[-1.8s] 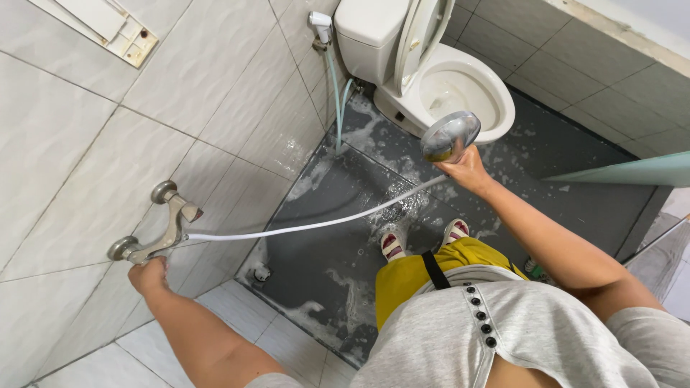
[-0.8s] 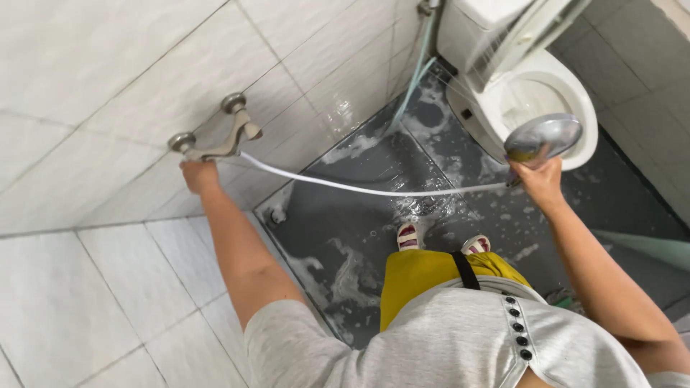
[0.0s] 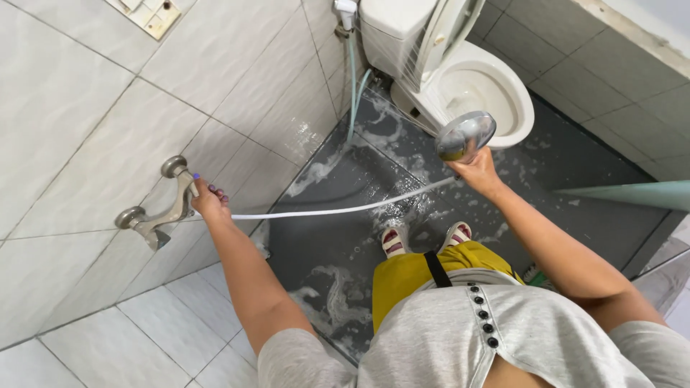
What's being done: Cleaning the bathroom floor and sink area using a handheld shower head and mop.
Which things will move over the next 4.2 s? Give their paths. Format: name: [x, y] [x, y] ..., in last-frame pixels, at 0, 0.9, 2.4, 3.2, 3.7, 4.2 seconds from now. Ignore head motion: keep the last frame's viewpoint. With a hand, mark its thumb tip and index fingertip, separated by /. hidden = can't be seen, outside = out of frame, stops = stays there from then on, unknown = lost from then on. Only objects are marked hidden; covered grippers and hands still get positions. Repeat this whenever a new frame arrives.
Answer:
left hand: [199, 174]/[207, 184] [180, 187]/[204, 182] [194, 177]/[203, 179] [203, 172]/[204, 180] [206, 199]/[212, 204] [159, 232]/[165, 234]
right hand: [446, 160]/[449, 156] [444, 165]/[448, 166] [440, 167]/[445, 172] [436, 162]/[442, 168] [452, 167]/[454, 160] [449, 167]/[453, 162]

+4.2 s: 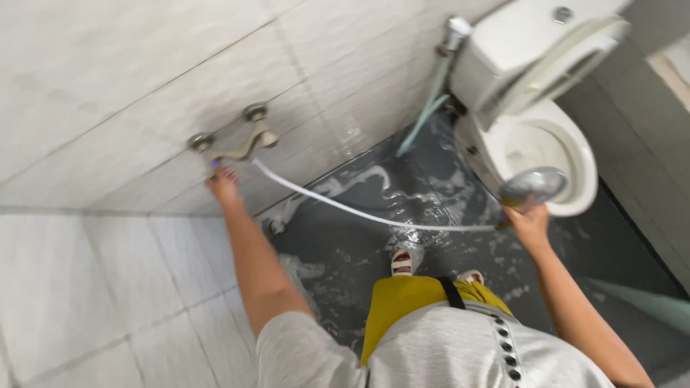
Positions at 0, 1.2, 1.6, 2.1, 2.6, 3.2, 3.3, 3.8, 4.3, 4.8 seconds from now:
chrome handheld shower head: [532, 190] [542, 198] [539, 200] [536, 202] [606, 243] [606, 284] [617, 291] [683, 350] [610, 345] outside
left hand: [215, 163]/[217, 168] [219, 170]/[201, 175] [219, 163]/[216, 170] [222, 164]/[209, 169] [350, 205]/[335, 191] [381, 224]/[375, 216] [382, 225]/[378, 218] [421, 238]/[418, 234] [591, 253]/[591, 255] [597, 321]/[588, 316]
right hand: [505, 205]/[511, 201] [516, 209]/[514, 218] [513, 210]/[512, 216] [512, 213]/[513, 212] [565, 247]/[560, 256] [570, 281]/[563, 296] [578, 285]/[571, 296] [641, 331]/[633, 342] [584, 344]/[578, 342] outside/[681, 353]

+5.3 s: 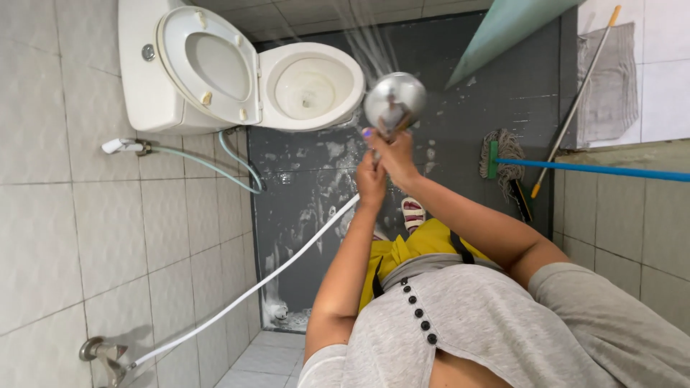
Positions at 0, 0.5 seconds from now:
chrome handheld shower head: [394, 108] [317, 62]
left hand: [384, 158]/[380, 150] [327, 121]/[338, 135]
right hand: [368, 133]/[372, 133] [443, 171]/[440, 158]

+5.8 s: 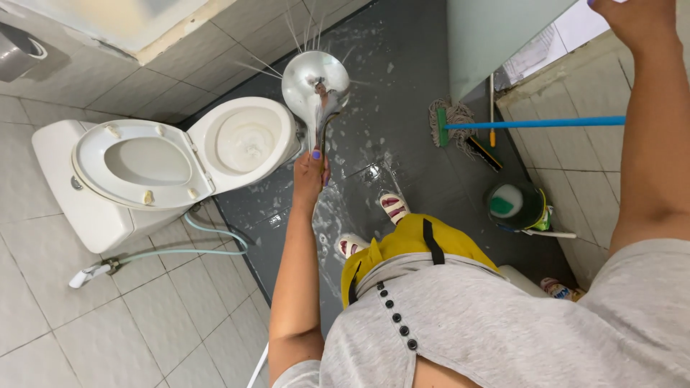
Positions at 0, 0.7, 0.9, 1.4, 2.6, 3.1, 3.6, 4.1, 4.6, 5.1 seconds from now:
chrome handheld shower head: [316, 92] [372, 100] [410, 114] [454, 129] [428, 160] [432, 157] [403, 168] [438, 189] [416, 202] [424, 198]
string mop with blue handle: [561, 122] [561, 122] [561, 122] [561, 122] [561, 122] [561, 122] [561, 122] [561, 122] [520, 194] [497, 194]
left hand: [316, 150]/[325, 166] [360, 158]/[358, 168] [387, 165]/[383, 163] [417, 175]/[411, 170] [398, 197]/[396, 203] [402, 194]/[404, 181] [388, 203]/[381, 216] [423, 207]/[410, 209] [408, 216]/[401, 217] [414, 211]/[407, 212]

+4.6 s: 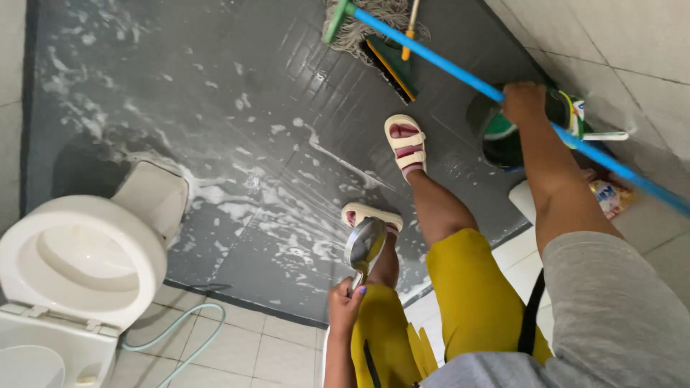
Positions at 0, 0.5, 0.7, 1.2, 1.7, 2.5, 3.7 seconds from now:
chrome handheld shower head: [367, 246] [374, 241] [373, 245] [371, 285] [354, 310] outside outside
string mop with blue handle: [517, 107] [482, 124] [491, 130] [510, 166] [476, 133] outside outside
left hand: [365, 286]/[356, 288] [370, 283]/[360, 281] [368, 287]/[358, 285] [365, 336]/[351, 336] [351, 361]/[334, 361] outside outside
right hand: [499, 107]/[506, 96] [459, 123]/[468, 103] [465, 119]/[470, 105] [474, 145]/[472, 121] [397, 105]/[393, 91] outside outside

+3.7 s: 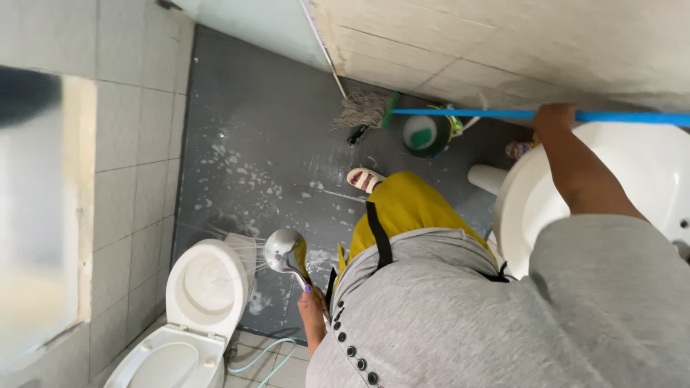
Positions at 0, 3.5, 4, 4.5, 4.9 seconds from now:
chrome handheld shower head: [287, 253] [258, 257] [232, 245] [227, 249] [230, 244]
pale green door: [259, 24] hidden [54, 146] [43, 182] [43, 182]
left hand: [308, 284]/[321, 293] [290, 276]/[304, 278] [264, 265]/[275, 264] [261, 267]/[280, 271] [260, 264]/[277, 266]

